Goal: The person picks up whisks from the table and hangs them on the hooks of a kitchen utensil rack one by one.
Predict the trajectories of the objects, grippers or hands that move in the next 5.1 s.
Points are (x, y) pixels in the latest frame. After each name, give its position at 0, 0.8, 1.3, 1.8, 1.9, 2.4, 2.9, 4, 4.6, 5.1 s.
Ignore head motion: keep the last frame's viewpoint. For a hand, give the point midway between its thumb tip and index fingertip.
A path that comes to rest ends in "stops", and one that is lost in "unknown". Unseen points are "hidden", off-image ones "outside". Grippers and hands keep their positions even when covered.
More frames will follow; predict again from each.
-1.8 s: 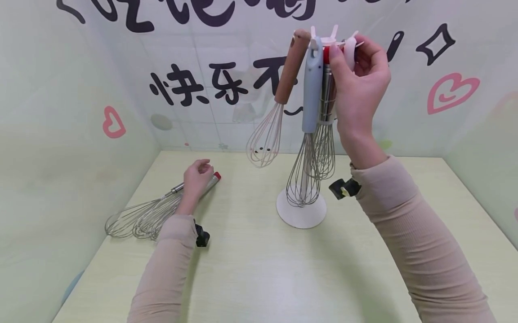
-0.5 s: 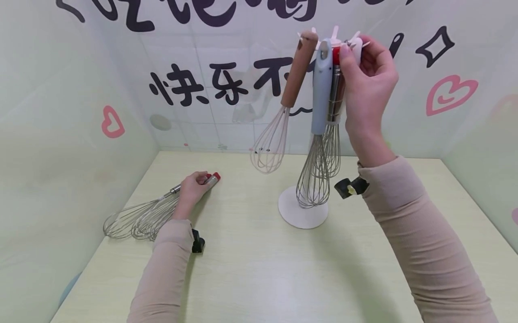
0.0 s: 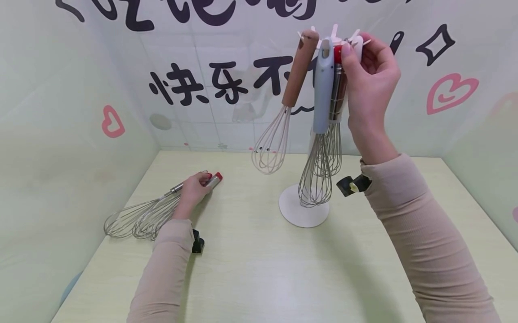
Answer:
steel whisk with red cap: (176, 207) (178, 207) (179, 203) (182, 201) (184, 201) (198, 191) (207, 179) (219, 168) stops
left hand: (204, 182) (205, 183) (205, 180) (207, 178) (208, 177) (211, 169) (213, 157) (218, 144) stops

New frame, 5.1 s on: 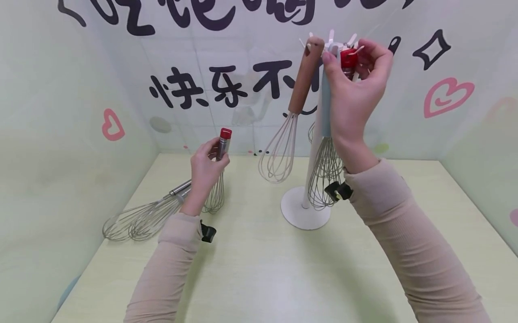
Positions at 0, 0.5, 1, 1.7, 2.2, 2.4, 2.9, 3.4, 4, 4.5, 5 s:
steel whisk with red cap: (219, 170) (220, 170) (222, 166) (231, 152) (242, 136) (244, 131) (250, 123) (257, 114) (269, 109) (273, 106) (278, 102)
left hand: (216, 146) (217, 146) (218, 142) (224, 129) (233, 108) (236, 102) (241, 92) (253, 81) (268, 73) (276, 69) (285, 65)
right hand: (335, 48) (337, 46) (349, 45) (351, 49) (351, 54) stops

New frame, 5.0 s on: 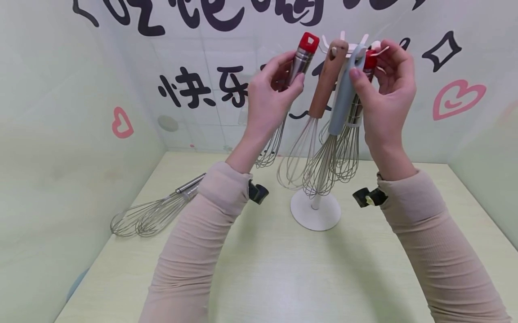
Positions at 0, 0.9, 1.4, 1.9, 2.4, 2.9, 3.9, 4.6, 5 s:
steel whisk with red cap: (286, 102) (288, 103) (298, 106) (305, 110) (310, 112) (318, 112) stops
left hand: (293, 66) (298, 69) (305, 75) (307, 77) (304, 80) (284, 91) (232, 128) (212, 152) (205, 165)

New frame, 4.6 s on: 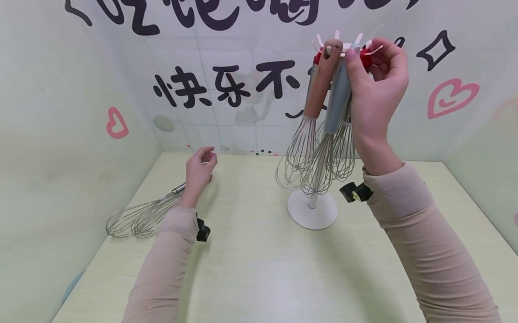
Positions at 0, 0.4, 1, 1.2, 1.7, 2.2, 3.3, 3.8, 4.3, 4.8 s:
steel whisk with red cap: (168, 205) (168, 205) (168, 205) (169, 205) (169, 205) (168, 205) (168, 205) (172, 201) (178, 196) (187, 190)
left hand: (208, 152) (202, 165) (195, 175) (192, 176) (190, 180) (190, 183) (191, 185) (192, 180) (195, 175) (201, 167)
right hand: (352, 49) (352, 49) (359, 47) (361, 47) (368, 46) (372, 48) (372, 51) (375, 49) (373, 48) (370, 47)

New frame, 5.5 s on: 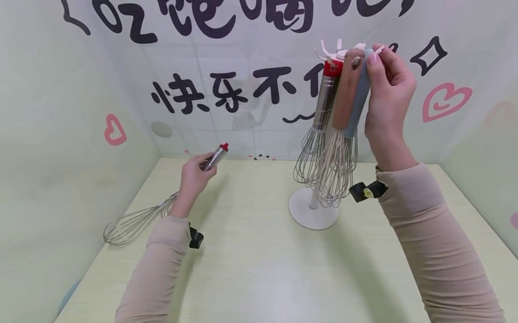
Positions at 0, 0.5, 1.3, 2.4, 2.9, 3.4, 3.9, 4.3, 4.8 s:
steel whisk with red cap: (196, 182) (198, 179) (211, 164) (238, 136) (249, 127) (258, 122) (267, 115) (272, 109) (280, 105)
left hand: (207, 160) (208, 158) (218, 140) (240, 111) (250, 102) (258, 97) (269, 90) (278, 85) (286, 81)
right hand: (363, 51) (377, 48) (355, 53) stops

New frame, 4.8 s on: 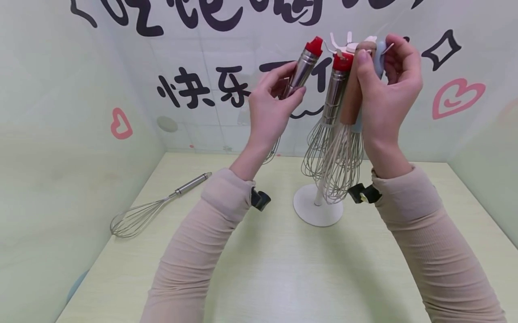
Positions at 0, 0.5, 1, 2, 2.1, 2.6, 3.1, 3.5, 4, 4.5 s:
steel whisk with red cap: (287, 100) (287, 97) (285, 97) (301, 108) (302, 109) (309, 110) (311, 111) stops
left hand: (293, 75) (297, 75) (297, 75) (306, 86) (306, 87) (308, 90) (310, 91) (296, 94) (254, 112) (217, 134)

